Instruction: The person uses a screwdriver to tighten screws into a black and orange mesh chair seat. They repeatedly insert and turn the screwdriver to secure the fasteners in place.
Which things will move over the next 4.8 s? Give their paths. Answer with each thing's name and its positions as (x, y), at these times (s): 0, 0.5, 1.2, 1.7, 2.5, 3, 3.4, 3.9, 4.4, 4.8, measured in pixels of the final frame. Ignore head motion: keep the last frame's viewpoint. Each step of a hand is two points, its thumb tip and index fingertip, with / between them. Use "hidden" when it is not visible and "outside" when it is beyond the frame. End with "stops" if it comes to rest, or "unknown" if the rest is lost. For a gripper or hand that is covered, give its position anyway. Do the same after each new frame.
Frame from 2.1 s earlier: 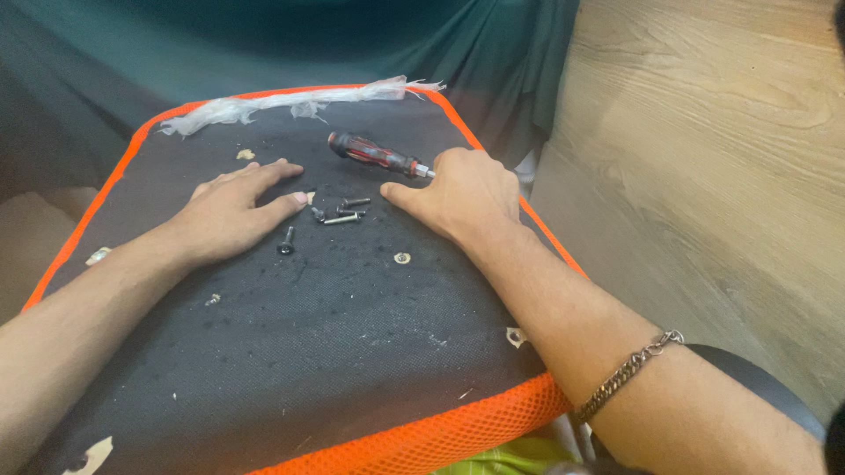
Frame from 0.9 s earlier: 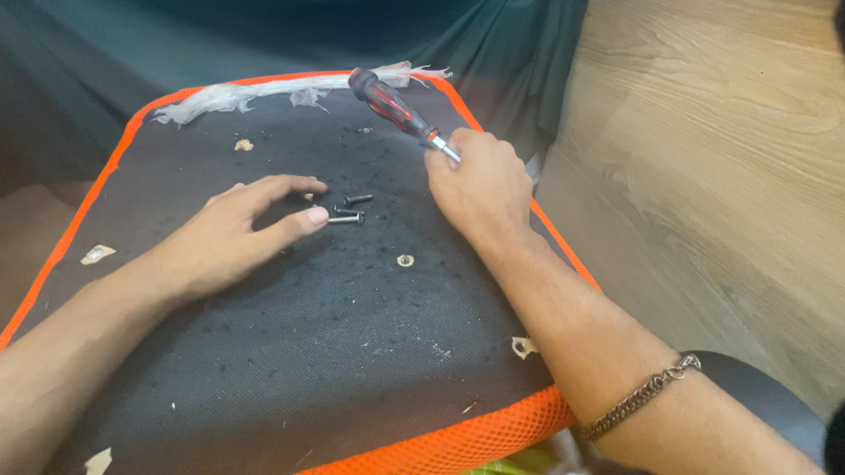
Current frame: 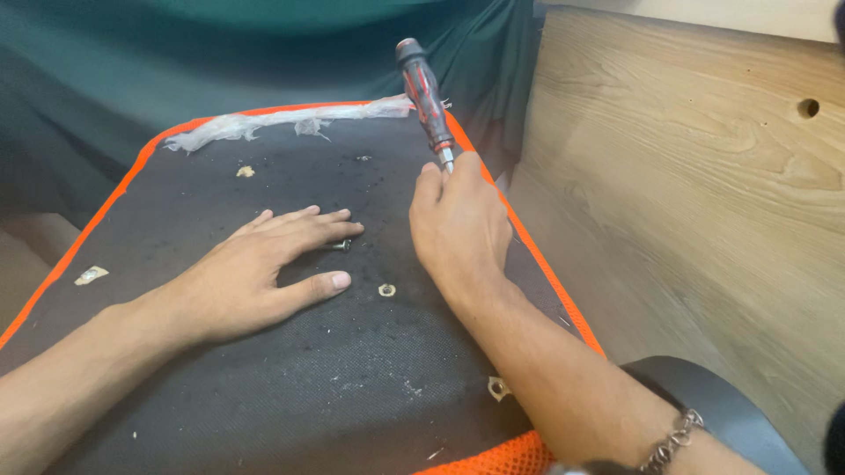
red and black screwdriver: (433, 121) (446, 120) (476, 125) (479, 128) (461, 116) (439, 126) (415, 153) (452, 139) (436, 126) (451, 139)
silver metal screw: (339, 245) (344, 253) (346, 259) (348, 263) (304, 254) hidden hidden hidden hidden hidden
left hand: (338, 285)/(354, 228) (352, 304)/(377, 230) (340, 269)/(360, 245) (360, 282)/(346, 253) (351, 259)/(321, 243) (333, 281)/(321, 259) (340, 293)/(339, 279) (313, 279)/(334, 250) (316, 263)/(338, 251) (357, 284)/(368, 270)
right hand: (429, 167)/(451, 187) (435, 178)/(457, 192) (460, 154)/(444, 195) (458, 160)/(441, 200) (442, 150)/(417, 166) (419, 166)/(414, 198) (402, 186)/(398, 234) (417, 171)/(418, 206) (382, 148)/(387, 169) (393, 176)/(402, 189)

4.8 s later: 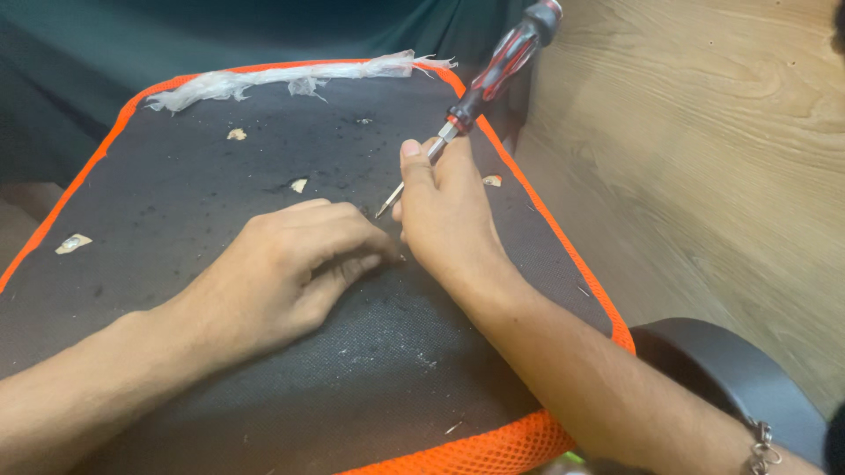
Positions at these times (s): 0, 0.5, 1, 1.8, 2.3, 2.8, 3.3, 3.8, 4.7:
red and black screwdriver: (471, 103) (481, 109) (484, 106) (526, 110) (543, 109) (566, 114) (452, 128) (394, 191) (393, 189)
round-headed metal screw: hidden hidden (355, 285) (410, 254) (407, 308) (427, 287) (386, 215) (352, 198) (360, 231)
left hand: (377, 268)/(388, 252) (368, 268)/(378, 230) (378, 310)/(396, 301) (432, 271)/(437, 267) (404, 328)/(436, 301) (412, 310)/(441, 283) (386, 229)/(399, 207) (353, 215)/(357, 205) (368, 252)/(374, 236)
right hand: (408, 146)/(417, 160) (417, 142)/(418, 159) (419, 141)/(422, 160) (477, 137)/(460, 174) (489, 142)/(472, 173) (514, 138)/(487, 166) (466, 183)/(483, 201) (384, 296)/(430, 198) (399, 247)/(434, 196)

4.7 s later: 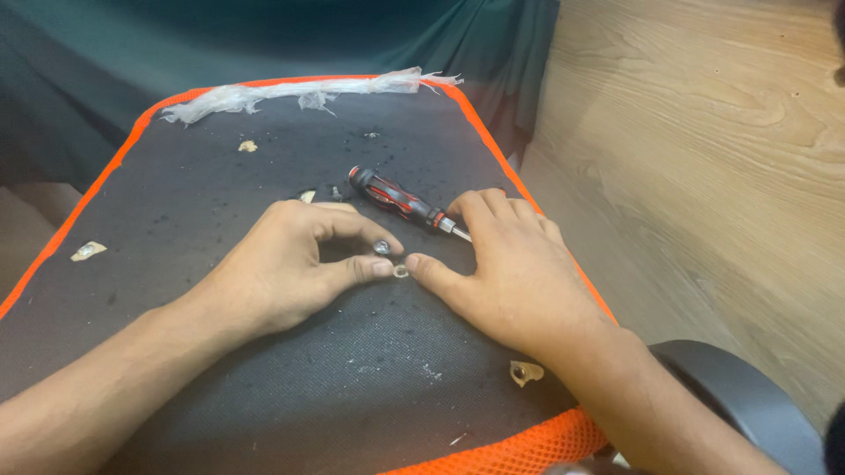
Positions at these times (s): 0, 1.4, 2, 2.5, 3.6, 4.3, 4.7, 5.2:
red and black screwdriver: (413, 207) (444, 113) (496, 105) (467, 109) (427, 105) (406, 107) (401, 109) (445, 119)
round-headed metal screw: (382, 248) (394, 247) (410, 260) (413, 256) (405, 251) hidden hidden hidden
left hand: (389, 269)/(394, 253) (409, 268)/(384, 267) (416, 277)/(396, 271) (424, 274)/(406, 271) (424, 268)/(399, 258) (418, 261)/(391, 261) (426, 259)/(396, 261) (418, 256)/(409, 252)
right hand: (419, 265)/(453, 215) (450, 161)/(438, 174) (436, 151)/(429, 158) (417, 158)/(416, 161) (395, 170)/(409, 171) (383, 180)/(407, 177) (390, 188)/(403, 214) (403, 206)/(406, 216)

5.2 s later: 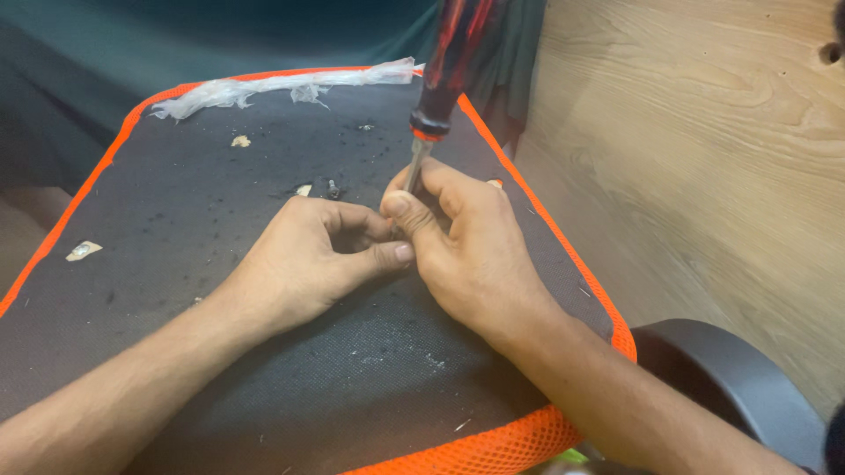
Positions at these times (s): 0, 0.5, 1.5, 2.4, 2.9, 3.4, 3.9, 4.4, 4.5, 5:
red and black screwdriver: (434, 108) (450, 117) (425, 106) (455, 107) (418, 104) (408, 98) (427, 105) (418, 102) (423, 103) (424, 105)
left hand: (410, 252)/(400, 248) (409, 250)/(402, 250) (405, 261)/(412, 251) (398, 251)/(416, 245) (395, 249)/(412, 241) (398, 247)/(417, 240) (393, 241)/(410, 248) (399, 244)/(414, 244) stops
right hand: (393, 201)/(396, 211) (398, 188)/(382, 201) (404, 183)/(394, 212) (414, 173)/(401, 208) (387, 194)/(391, 214) (394, 192)/(386, 208) (398, 191)/(392, 192) stops

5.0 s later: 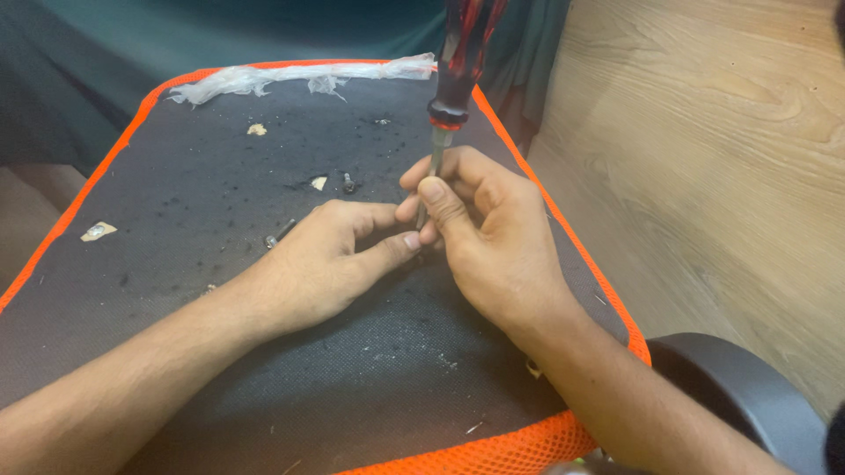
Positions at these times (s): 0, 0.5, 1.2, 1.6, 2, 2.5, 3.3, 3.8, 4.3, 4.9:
red and black screwdriver: (452, 99) (454, 111) (430, 109) (446, 104) (438, 112) (447, 109) (436, 116) (448, 108) (422, 111) (438, 109)
left hand: (418, 240)/(431, 236) (414, 244)/(432, 239) (422, 245)/(423, 237) (418, 242)/(417, 248) (421, 249)/(414, 251) (420, 243)/(420, 235) (419, 251)/(417, 247) (420, 243)/(422, 237) (423, 249)/(423, 244) (424, 245)/(423, 247)
right hand: (422, 184)/(410, 190) (411, 188)/(431, 196) (408, 186)/(425, 196) (424, 176)/(411, 173) (416, 185)/(431, 190) (424, 182)/(414, 188) (403, 188)/(420, 197) (423, 178)/(413, 189) (405, 193)/(430, 190) (413, 188)/(422, 199)

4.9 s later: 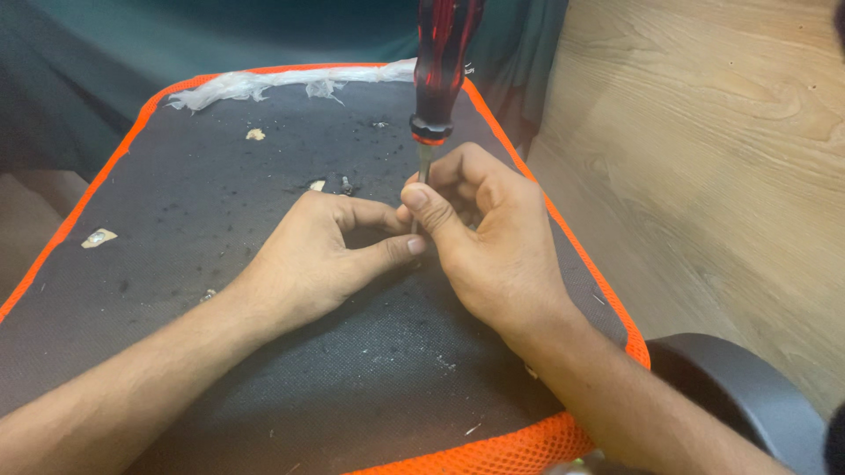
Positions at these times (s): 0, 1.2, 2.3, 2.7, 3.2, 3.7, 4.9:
red and black screwdriver: (433, 110) (479, 124) (426, 115) (420, 112) (412, 113) (439, 111) (428, 119)
right hand: (409, 189)/(418, 200) (423, 195)/(415, 174) (403, 189)/(423, 199) (406, 184)/(403, 190) (417, 188)/(407, 187) (424, 181)/(408, 190) (417, 194)/(429, 195)

